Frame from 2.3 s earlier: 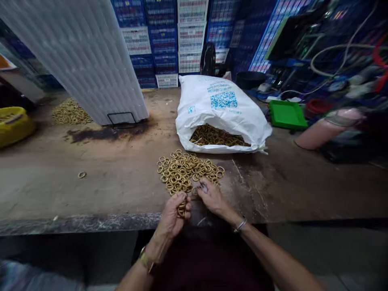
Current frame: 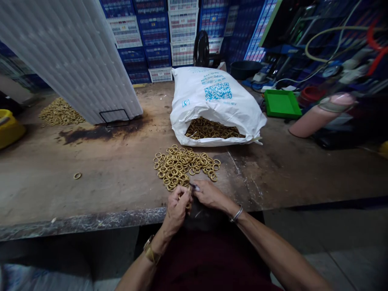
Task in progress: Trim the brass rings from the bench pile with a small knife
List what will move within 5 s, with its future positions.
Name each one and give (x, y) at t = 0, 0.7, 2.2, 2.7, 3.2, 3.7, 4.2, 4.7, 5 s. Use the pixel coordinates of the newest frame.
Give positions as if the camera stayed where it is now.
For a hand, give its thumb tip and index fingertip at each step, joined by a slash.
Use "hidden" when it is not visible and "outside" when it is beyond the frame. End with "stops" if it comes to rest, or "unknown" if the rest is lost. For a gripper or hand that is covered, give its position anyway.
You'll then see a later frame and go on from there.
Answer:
small knife: (195, 188) (216, 178) (207, 177) (204, 178) (205, 180) (198, 185) (201, 176) (203, 176) (202, 181)
bunch of brass rings: (188, 208) (188, 226) (190, 196) (193, 200) (192, 200) (192, 200) (191, 205) (187, 199) (188, 201)
left hand: (190, 191)/(191, 199) (195, 209)/(200, 209) (194, 178)/(193, 181) (197, 181)/(197, 185) (196, 181)/(195, 186) (194, 181)/(194, 187) (196, 186)/(195, 190) (189, 181)/(189, 186) (191, 182)/(188, 185)
right hand: (196, 191)/(194, 195) (217, 180)/(216, 177) (197, 177)/(197, 180) (195, 178)/(195, 180) (200, 180)/(198, 184) (200, 187)/(197, 190) (200, 178)/(197, 181) (193, 180)/(194, 183) (195, 183)/(194, 186)

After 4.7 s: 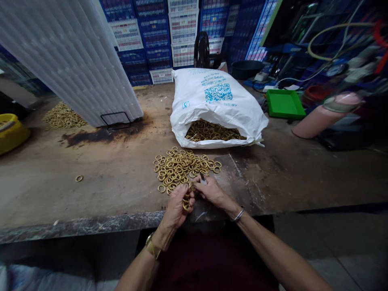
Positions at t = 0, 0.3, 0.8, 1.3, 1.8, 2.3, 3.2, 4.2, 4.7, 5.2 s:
small knife: (202, 179) (202, 184) (205, 180) (202, 181) (203, 180) (197, 193) (193, 187) (200, 181) (220, 169) (221, 174)
bunch of brass rings: (187, 203) (187, 205) (190, 208) (189, 209) (188, 210) (188, 210) (190, 222) hidden hidden hidden
brass ring: (192, 187) (192, 189) (194, 190) (193, 190) (192, 191) (190, 191) (195, 198) hidden hidden hidden
left hand: (188, 184)/(188, 190) (191, 186)/(188, 188) (191, 188)/(192, 191) (193, 188)/(194, 190) (190, 189)/(191, 194) (188, 188)/(189, 194) (193, 196)/(192, 203) unknown
right hand: (193, 183)/(194, 186) (194, 186)/(194, 189) (194, 183)/(197, 188) (191, 183)/(195, 186) (193, 183)/(193, 186) (197, 197)/(195, 200) (196, 191)/(194, 195) (198, 184)/(195, 183) (220, 172)/(217, 165) (216, 175)/(214, 175)

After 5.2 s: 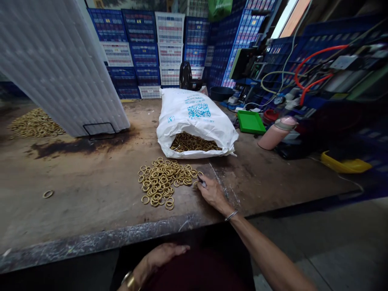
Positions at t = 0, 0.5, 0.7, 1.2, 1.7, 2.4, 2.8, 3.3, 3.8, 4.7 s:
small knife: (202, 182) (189, 194) (188, 195) (187, 193) (182, 205) (181, 195) (178, 187) (191, 181) (188, 191) (188, 193)
brass ring: (195, 185) (178, 198) (178, 200) (177, 201) (176, 200) (178, 203) hidden hidden hidden hidden
brass ring: hidden hidden hidden hidden hidden hidden hidden (184, 183) (175, 196) (177, 199)
left hand: (187, 250)/(190, 249) (174, 199)/(175, 199) (175, 198)/(177, 200) (178, 200)/(178, 205) (175, 200)/(177, 205) (177, 204)/(179, 209) (172, 203)/(173, 208) (173, 198)/(173, 200) (175, 197)/(175, 201) (177, 198)/(176, 202)
right hand: (198, 183)/(196, 183) (182, 196)/(180, 197) (180, 199)/(180, 199) (179, 195)/(179, 198) (184, 209)/(181, 212) (185, 200)/(181, 201) (180, 189)/(180, 185) (182, 183)/(183, 187) (178, 193)/(178, 193) (181, 193)/(182, 197)

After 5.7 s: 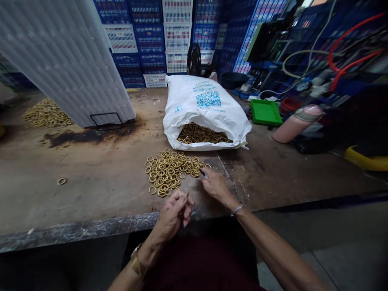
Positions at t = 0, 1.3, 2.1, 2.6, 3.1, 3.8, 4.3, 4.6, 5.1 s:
small knife: (204, 174) (193, 183) (189, 195) (194, 183) (199, 172) (201, 174) (194, 181) (193, 183) (195, 185)
brass ring: (208, 167) (183, 191) (183, 193) (189, 197) hidden hidden hidden hidden hidden
brass ring: hidden hidden hidden hidden hidden (189, 183) (186, 193) stops
left hand: (187, 198)/(189, 205) (182, 192)/(183, 193) (184, 193)/(182, 197) (188, 199)/(187, 203) (182, 196)/(185, 194) (184, 189)/(182, 185) (185, 197)/(186, 193) (185, 193)/(184, 196) (182, 193)/(184, 198)
right hand: (203, 176)/(200, 175) (185, 186)/(187, 191) (189, 198)/(190, 202) (195, 186)/(193, 188) (197, 175)/(196, 173) (190, 178)/(194, 182) (184, 186)/(187, 190) (183, 187)/(186, 190) (188, 186)/(188, 190)

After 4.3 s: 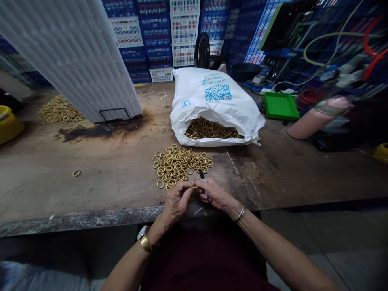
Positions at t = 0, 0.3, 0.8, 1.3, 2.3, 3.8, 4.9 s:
small knife: (202, 176) (202, 178) (203, 180) (196, 191) (191, 170) (201, 180) (195, 193)
bunch of brass rings: hidden hidden hidden hidden (177, 207) (183, 199) hidden
left hand: (193, 191)/(194, 188) (193, 188)/(192, 190) (191, 188)/(192, 193) (190, 187)/(190, 192) (182, 192)/(184, 193) (194, 191)/(194, 192) (192, 190)/(191, 198)
right hand: (192, 181)/(196, 185) (192, 182)/(194, 185) (197, 181)/(196, 185) (196, 194)/(194, 197) (192, 173)/(193, 168) (192, 184)/(195, 185) (197, 194)/(193, 196)

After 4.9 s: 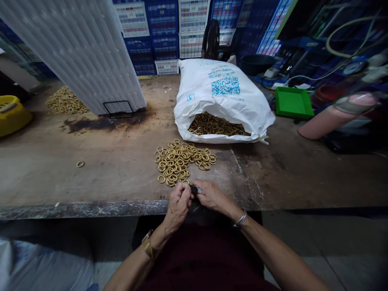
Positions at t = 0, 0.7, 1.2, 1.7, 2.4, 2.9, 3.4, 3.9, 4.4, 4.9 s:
small knife: (196, 190) (188, 168) (205, 166) (205, 171) (207, 169) (202, 171) stops
left hand: (192, 187)/(191, 195) (185, 190)/(187, 186) (189, 180)/(187, 185) (191, 173)/(192, 177) (192, 174)/(192, 177) (189, 169)/(188, 172) (191, 172)/(191, 175) (190, 170)/(190, 172) (192, 176)/(193, 176) (194, 174)/(193, 178)
right hand: (197, 191)/(194, 193) (190, 171)/(189, 170) (201, 168)/(200, 169) (199, 172)/(198, 171) (197, 171)/(199, 174) (197, 174)/(195, 174) (196, 171)/(194, 172) (197, 172)/(196, 172) (195, 169)/(196, 174) (195, 169)/(195, 173)

